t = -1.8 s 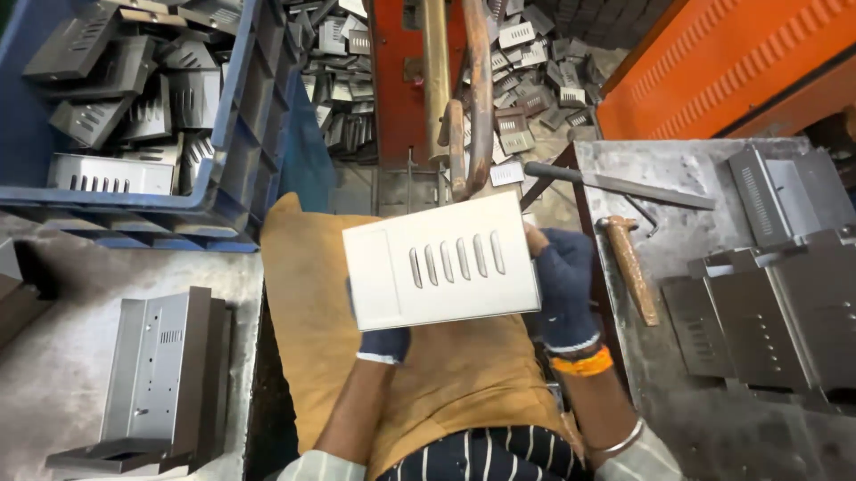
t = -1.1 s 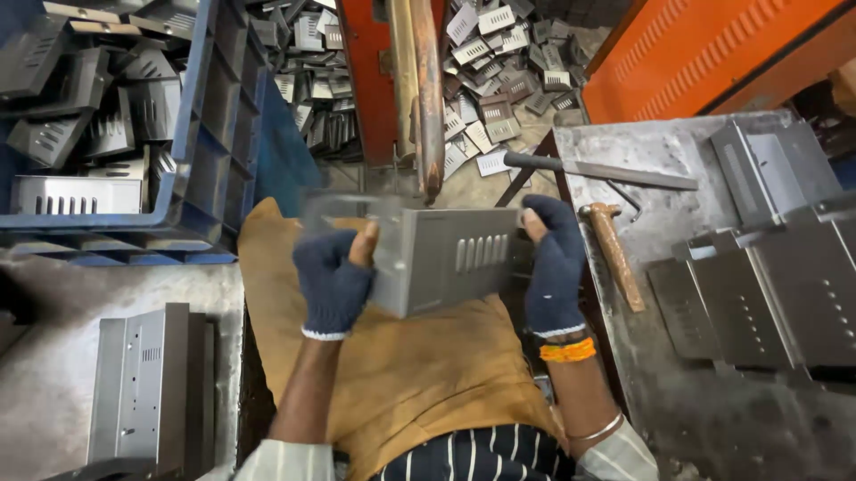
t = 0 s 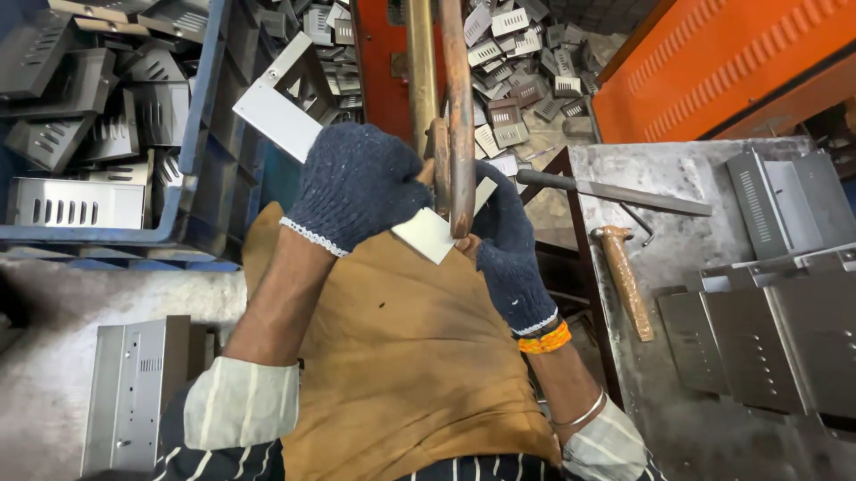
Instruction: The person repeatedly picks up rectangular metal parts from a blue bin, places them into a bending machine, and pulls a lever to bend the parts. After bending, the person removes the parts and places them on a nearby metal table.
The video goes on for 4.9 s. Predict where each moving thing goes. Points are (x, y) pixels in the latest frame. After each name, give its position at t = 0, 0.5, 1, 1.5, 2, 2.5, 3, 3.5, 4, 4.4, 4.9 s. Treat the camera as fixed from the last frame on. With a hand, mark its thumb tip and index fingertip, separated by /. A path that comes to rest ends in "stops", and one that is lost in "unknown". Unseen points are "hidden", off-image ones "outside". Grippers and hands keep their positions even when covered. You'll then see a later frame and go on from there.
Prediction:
louvered metal chassis: (364, 163) (383, 149) (371, 254) (633, 363) outside outside outside outside outside outside outside
stack of metal chassis: (762, 334) (762, 334) (762, 334) (762, 334) (762, 334) (762, 334) (748, 342) (812, 377) outside outside outside
left hand: (426, 178)/(402, 180) (434, 178)/(415, 167) (441, 259)/(414, 269) outside/(764, 453) outside (775, 395)/(826, 349) (737, 337)/(721, 286) (767, 370)/(755, 306) (775, 383)/(761, 326) (759, 367)/(758, 315) (743, 336)/(734, 287)
right hand: (453, 234)/(473, 171) (489, 194)/(493, 145) (504, 260)/(486, 222) (854, 329)/(777, 359) outside outside (685, 374)/(714, 392) (730, 404)/(735, 397) (799, 394)/(818, 403) (800, 373)/(825, 375) (749, 358)/(765, 365)

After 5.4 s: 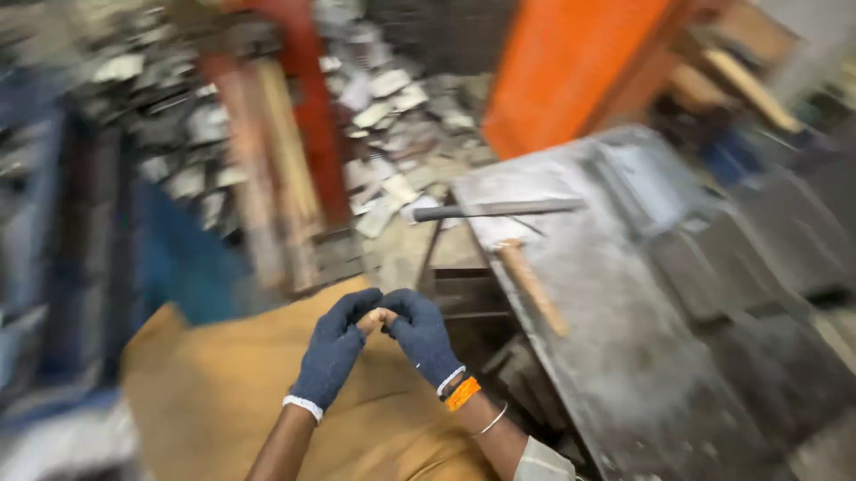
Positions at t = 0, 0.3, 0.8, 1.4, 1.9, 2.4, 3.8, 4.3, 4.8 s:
perforated metal chassis: hidden outside outside outside (129, 395) (54, 418) (304, 297) (311, 288) (278, 252)
louvered metal end panel: hidden outside outside outside outside outside (228, 381) (238, 360) (195, 315)
left hand: (374, 316)/(374, 295) (134, 426)/(128, 405) outside outside (7, 389)/outside outside (214, 347)/(268, 348) (221, 331)/(281, 308) (271, 334)/(219, 278)
right hand: (383, 313)/(382, 314) (212, 405)/(209, 402) outside (137, 455)/(153, 390) (226, 428)/(259, 387) (178, 443)/(226, 419) (337, 353)/(352, 316) (344, 347)/(353, 314) (316, 301)/(323, 262)

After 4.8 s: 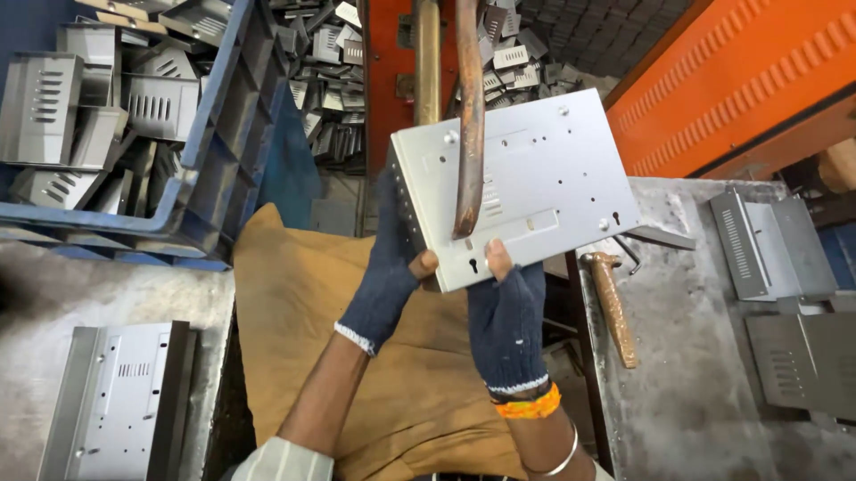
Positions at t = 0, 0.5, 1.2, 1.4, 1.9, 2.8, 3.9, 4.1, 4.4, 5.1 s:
perforated metal chassis: (518, 187) (512, 156) (527, 164) (526, 168) (507, 181) (515, 147) (502, 133) (491, 142) (461, 152) (434, 128)
louvered metal end panel: (412, 214) (411, 176) (419, 177) (419, 180) (453, 269) (491, 254) hidden hidden hidden hidden
left hand: (437, 256)/(386, 172) (445, 214)/(391, 135) (449, 214)/(404, 138) (445, 220)/(411, 140) (390, 204)/(414, 169) (422, 231)/(436, 211) (454, 254)/(426, 197) (434, 252)/(406, 195) (397, 264)/(378, 206) (348, 233)/(347, 200)
right hand: (497, 246)/(505, 207) (488, 217)/(472, 206) (499, 217)/(506, 186) (497, 223)/(511, 187) (548, 232)/(527, 205) (547, 192)/(546, 163) (558, 160)/(539, 140) (545, 167)/(526, 148) (512, 178)/(499, 144) (495, 168)/(491, 138)

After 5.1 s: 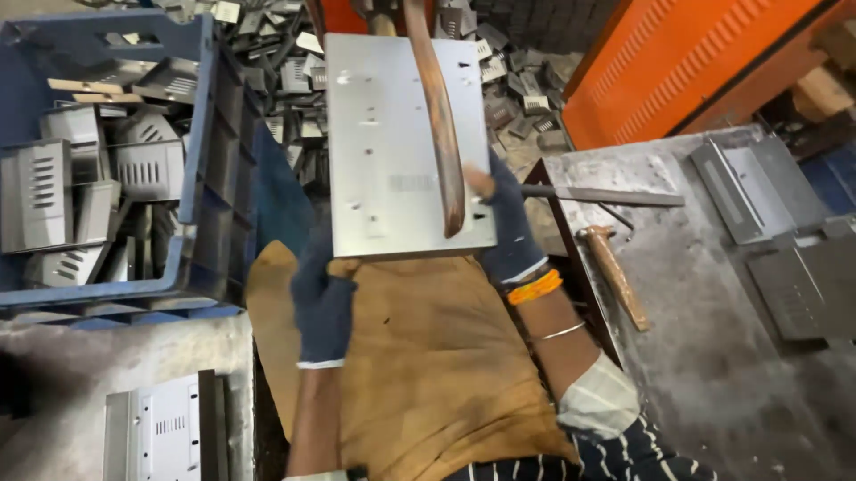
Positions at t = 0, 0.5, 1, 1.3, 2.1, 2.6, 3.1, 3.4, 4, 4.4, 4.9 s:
perforated metal chassis: (408, 147) (467, 267) (518, 204) (515, 207) (461, 284) (447, 310) (512, 226) (518, 223) (431, 325) (414, 293) (361, 206)
louvered metal end panel: hidden (435, 240) (422, 237) (417, 258) (404, 305) (412, 326) (424, 264) (428, 268) (421, 320) (486, 297) (465, 223)
left hand: (347, 260)/(341, 230) (423, 230)/(392, 190) (446, 262)/(413, 170) (439, 262)/(417, 183) (310, 295)/(348, 265) (313, 300)/(359, 296) (390, 248)/(407, 213) (368, 250)/(407, 215) (359, 329)/(377, 321) (384, 273)/(378, 306) (417, 195)/(382, 210)
right hand: (472, 171)/(464, 144) (478, 215)/(488, 224) (473, 197)/(500, 220) (471, 202)/(495, 223) (479, 246)/(499, 276) (490, 273)/(512, 307) (466, 221)/(494, 238) (477, 231)/(492, 240) (513, 265)/(504, 296) (555, 240)/(547, 227) (448, 257)/(462, 179)

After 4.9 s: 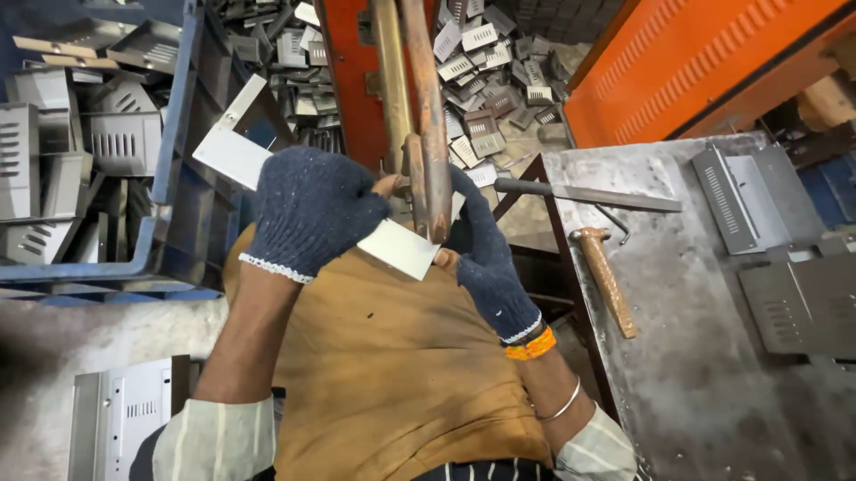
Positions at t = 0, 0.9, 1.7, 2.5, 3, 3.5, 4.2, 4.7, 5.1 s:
perforated metal chassis: (334, 194) (346, 177) (602, 369) (716, 316) stops
louvered metal end panel: (448, 220) (445, 214) (739, 426) hidden hidden hidden hidden hidden hidden
perforated metal chassis: (130, 421) (130, 421) (130, 421) (130, 421) (55, 461) outside (248, 301) (414, 263) (547, 233)
louvered metal end panel: (33, 243) (33, 243) (33, 243) (33, 243) (33, 243) (33, 243) (101, 207) outside (349, 319)
left hand: (398, 187)/(358, 200) (393, 180)/(375, 178) (670, 418)/(675, 398) (471, 312)/(490, 297) (143, 445)/(111, 443) outside/(77, 470) (101, 205)/(96, 206) outside (297, 269)/(324, 264)
right hand: (426, 256)/(448, 171) (448, 212)/(454, 152) (772, 348)/(726, 382) (570, 280)/(576, 265) (262, 401)/(250, 395) (161, 454)/(102, 449) (341, 335)/(376, 298) unknown

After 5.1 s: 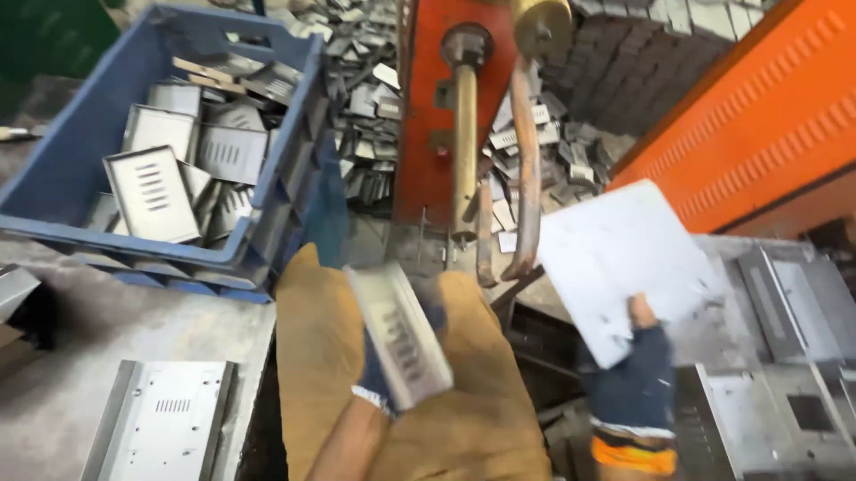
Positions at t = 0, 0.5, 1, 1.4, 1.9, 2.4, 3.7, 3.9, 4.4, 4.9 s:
perforated metal chassis: (629, 271) (570, 261) (567, 262) (571, 229) (574, 179) (578, 170) (591, 194) (588, 186) (589, 190) (580, 176)
louvered metal end panel: (399, 334) (452, 306) (467, 295) (478, 275) (479, 219) (483, 205) (540, 287) (545, 287) (553, 294) hidden
left hand: (358, 279)/(384, 279) (425, 283)/(456, 290) (447, 264)/(467, 271) (515, 343)/(440, 251) (516, 297)/(448, 205) (514, 282)/(455, 194) (478, 248)/(490, 240) (484, 256)/(495, 243) (486, 268)/(496, 254) (509, 281)/(504, 236)
right hand: (647, 297)/(629, 280) (549, 323)/(549, 311) (551, 316)/(559, 291) (563, 293)/(552, 275) (560, 238)/(551, 222) (558, 225)/(552, 213) (614, 236)/(603, 216) (614, 236)/(608, 212) (611, 237)/(601, 212) (611, 200)/(594, 180)

